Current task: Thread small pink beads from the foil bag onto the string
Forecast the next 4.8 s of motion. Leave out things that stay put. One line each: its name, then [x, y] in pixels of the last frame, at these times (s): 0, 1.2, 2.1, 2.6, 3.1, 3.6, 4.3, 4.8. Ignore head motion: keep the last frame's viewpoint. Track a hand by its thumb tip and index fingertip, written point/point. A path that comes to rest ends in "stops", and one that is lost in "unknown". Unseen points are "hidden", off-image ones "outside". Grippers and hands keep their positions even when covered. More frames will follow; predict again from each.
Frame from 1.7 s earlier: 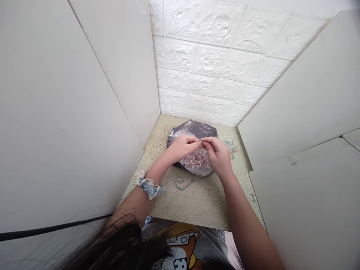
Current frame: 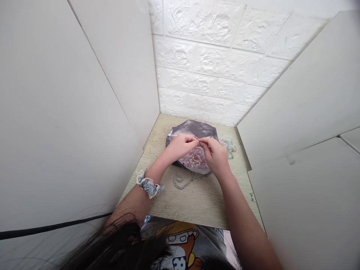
right hand: [203, 144]/[198, 142] [204, 144]/[198, 143] [204, 153]/[200, 153] [201, 154]/[198, 158] [201, 145]/[199, 148] [207, 139]/[204, 138] [202, 140]/[199, 138] [201, 140]/[199, 139]

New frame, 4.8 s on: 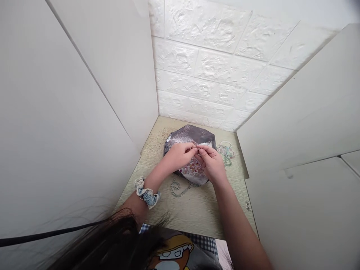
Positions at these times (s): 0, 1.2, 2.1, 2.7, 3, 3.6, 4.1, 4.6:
left hand: [196, 149]/[195, 157] [197, 150]/[195, 158] [198, 152]/[197, 158] [201, 156]/[203, 162] [201, 149]/[203, 165] [193, 165]/[201, 168] [196, 153]/[205, 147] [192, 142]/[197, 138]
right hand: [200, 149]/[198, 147] [200, 150]/[198, 147] [201, 152]/[200, 153] [213, 149]/[210, 151] [212, 150]/[211, 151] [239, 142]/[237, 146] stops

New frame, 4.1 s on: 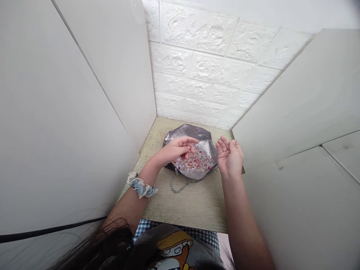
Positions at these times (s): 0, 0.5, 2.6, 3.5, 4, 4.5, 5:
left hand: [193, 149]/[200, 144] [188, 138]/[193, 135] [171, 128]/[169, 130] [177, 131]/[176, 134] [179, 131]/[178, 133] stops

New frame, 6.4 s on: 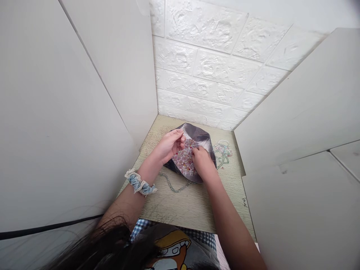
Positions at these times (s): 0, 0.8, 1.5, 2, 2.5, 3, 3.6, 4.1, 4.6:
left hand: [185, 131]/[182, 136] [190, 134]/[186, 140] [191, 140]/[192, 141] [189, 139]/[190, 141] [188, 137]/[189, 140] [184, 133]/[186, 135] stops
right hand: [196, 154]/[193, 157] [196, 149]/[195, 153] [199, 146]/[195, 146] [201, 146]/[196, 144] [201, 151]/[195, 147] [200, 157]/[192, 153] [198, 149]/[191, 143] [194, 144]/[190, 144] [191, 140]/[189, 143]

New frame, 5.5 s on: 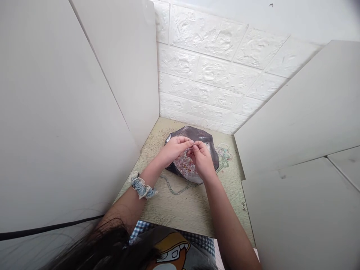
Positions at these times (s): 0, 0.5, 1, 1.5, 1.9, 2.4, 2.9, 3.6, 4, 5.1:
left hand: [195, 142]/[193, 147] [198, 145]/[197, 149] [198, 145]/[197, 148] [197, 145]/[197, 148] [197, 145]/[196, 148] [197, 144]/[196, 149] [197, 146]/[195, 151] [198, 145]/[194, 151] [197, 141]/[196, 150] [183, 130]/[184, 135]
right hand: [194, 145]/[193, 146] [197, 147]/[198, 146] [198, 147]/[198, 146] [198, 147]/[199, 146] [198, 147]/[198, 146] [196, 148]/[194, 147] [198, 150]/[195, 150] [199, 150]/[195, 148] [199, 150]/[195, 149] [194, 147]/[190, 149]

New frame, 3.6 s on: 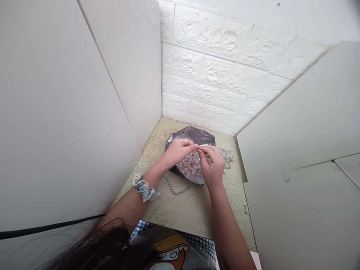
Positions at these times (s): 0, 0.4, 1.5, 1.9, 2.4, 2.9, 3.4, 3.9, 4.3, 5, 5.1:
left hand: [201, 146]/[196, 152] [200, 142]/[199, 150] [186, 131]/[186, 136] [188, 133]/[188, 138] [188, 136]/[191, 140] [190, 139]/[192, 143] [194, 145]/[195, 151] [195, 145]/[195, 152] [195, 146]/[193, 153] [198, 144]/[196, 152] [199, 145]/[199, 151]
right hand: [201, 151]/[197, 149] [202, 151]/[197, 150] [196, 147]/[192, 149] [202, 152]/[196, 153] [196, 153]/[191, 154] [192, 148]/[191, 150] [197, 143]/[196, 142] [197, 145]/[197, 142] [196, 146]/[196, 144] [195, 148]/[195, 150] [196, 148]/[196, 149]

